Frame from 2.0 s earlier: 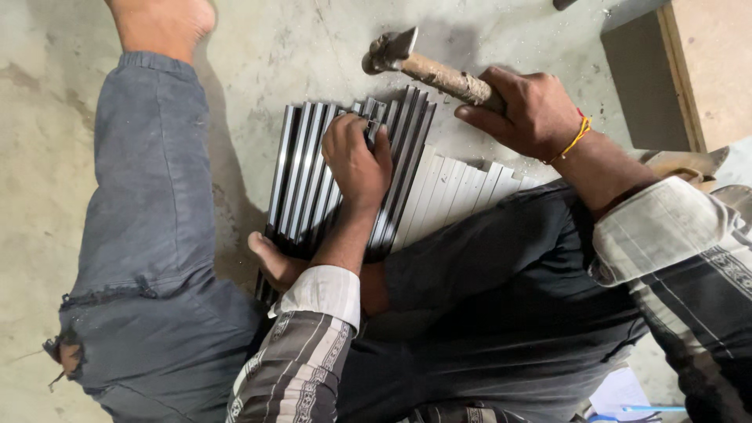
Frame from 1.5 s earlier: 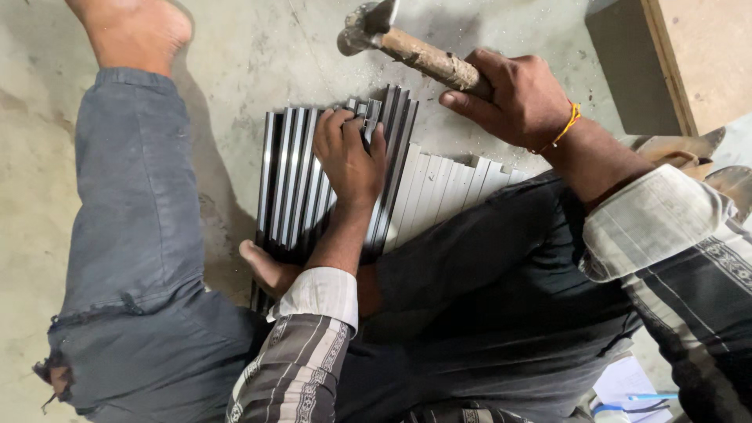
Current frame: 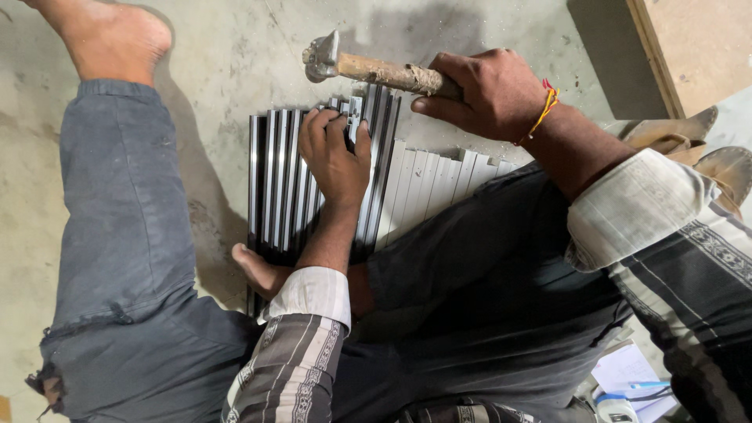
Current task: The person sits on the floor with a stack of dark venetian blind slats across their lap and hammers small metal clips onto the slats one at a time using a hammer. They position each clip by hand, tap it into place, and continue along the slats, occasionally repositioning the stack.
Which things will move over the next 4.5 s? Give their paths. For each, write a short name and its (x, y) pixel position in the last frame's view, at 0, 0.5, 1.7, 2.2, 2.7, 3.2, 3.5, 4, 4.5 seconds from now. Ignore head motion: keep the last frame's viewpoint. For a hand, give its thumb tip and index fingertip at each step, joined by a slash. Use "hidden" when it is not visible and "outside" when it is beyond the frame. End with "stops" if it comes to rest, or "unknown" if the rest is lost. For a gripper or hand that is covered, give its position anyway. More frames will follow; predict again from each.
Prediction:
hammer with wooden handle: (376, 71) (384, 77) (413, 50) (420, 20) (444, 13) (461, 16) (469, 14) (454, 53) (437, 88)
small dark metal clip: (354, 125) (354, 122) (357, 112) (358, 105) (375, 95) stops
left hand: (363, 126)/(346, 123) (364, 125)/(347, 123) (365, 119)/(349, 116) (370, 106)/(352, 92) (390, 115)/(364, 68) (379, 122)/(381, 71) (378, 120)/(381, 76) (381, 118)/(381, 72) (384, 114)/(384, 73)
right hand: (418, 110)/(443, 87) (428, 112)/(452, 87) (441, 95)/(469, 72) (445, 78)/(475, 49) (452, 68)/(496, 51) (467, 65)/(508, 42) (467, 57)/(488, 6) (483, 89)/(510, 70) (472, 116)/(503, 90)

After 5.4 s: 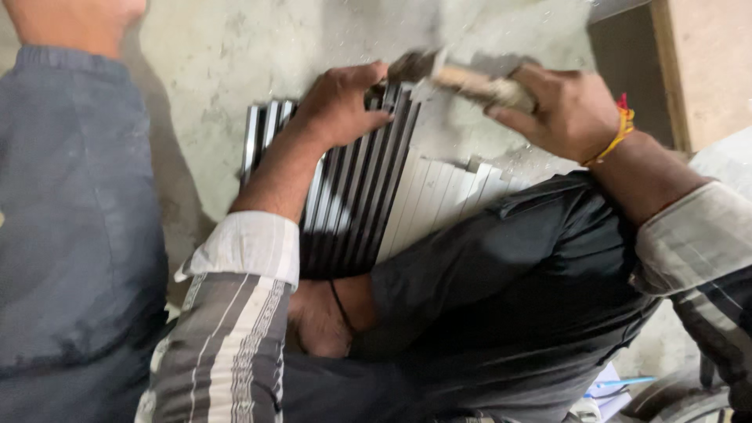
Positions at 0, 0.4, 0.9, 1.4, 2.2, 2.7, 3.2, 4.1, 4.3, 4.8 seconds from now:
hammer with wooden handle: (463, 80) (490, 45) (497, 31) (497, 35) (467, 100) (474, 86) (498, 55) (503, 47) (499, 49) (485, 76)
small dark metal clip: (378, 96) (390, 101) (401, 106) (401, 104) (383, 103) (399, 107) (404, 104) (408, 117) stops
left hand: (393, 114)/(392, 71) (396, 121)/(400, 80) (404, 127)/(414, 80) (396, 128)/(404, 83) (402, 123)/(408, 65) (403, 122)/(413, 78) (411, 123)/(408, 80) (402, 143)/(414, 101) stops
right hand: (489, 115)/(513, 89) (503, 95)/(536, 81) (511, 89)/(543, 78) (513, 91)/(539, 74) (490, 127)/(521, 105) (492, 120)/(520, 98) (506, 105)/(537, 85) (513, 99)/(539, 80) (511, 100)/(539, 84) (511, 118)/(544, 96)

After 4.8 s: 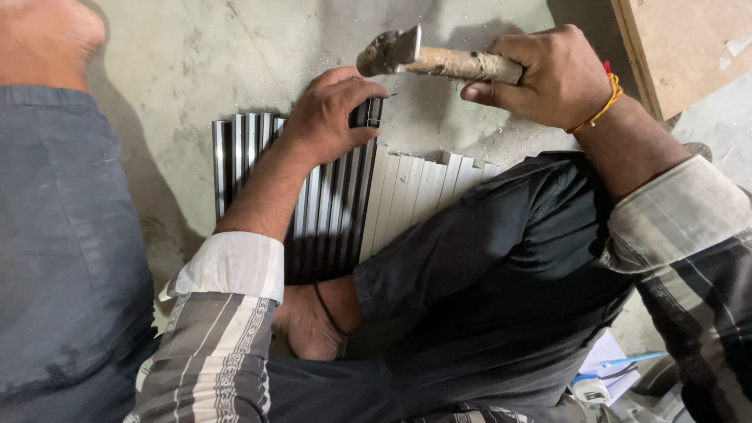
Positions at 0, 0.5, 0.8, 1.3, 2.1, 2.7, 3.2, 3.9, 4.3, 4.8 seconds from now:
hammer with wooden handle: (444, 62) (429, 109) (448, 107) (433, 95) (456, 18) (457, 10) (456, 6) (638, 42) (480, 25) (440, 86)
small dark metal clip: (372, 112) (360, 113) (357, 113) (363, 111) (265, 46) (197, 120) stops
left hand: (378, 139)/(382, 95) (389, 132)/(382, 80) (395, 131)/(383, 75) (383, 132)/(385, 71) (290, 61)/(268, 9) (216, 128)/(174, 90) (231, 180)/(223, 177) (236, 176)/(229, 173) (233, 178)/(227, 178) (242, 178)/(229, 181)
right hand: (475, 101)/(507, 75) (475, 120)/(485, 95) (474, 125)/(482, 94) (487, 113)/(495, 79) (484, 60)/(513, 47) (487, 64)/(508, 33) (491, 64)/(511, 12) (641, 89)/(667, 64) (486, 72)/(498, 36) (439, 112)/(456, 97)

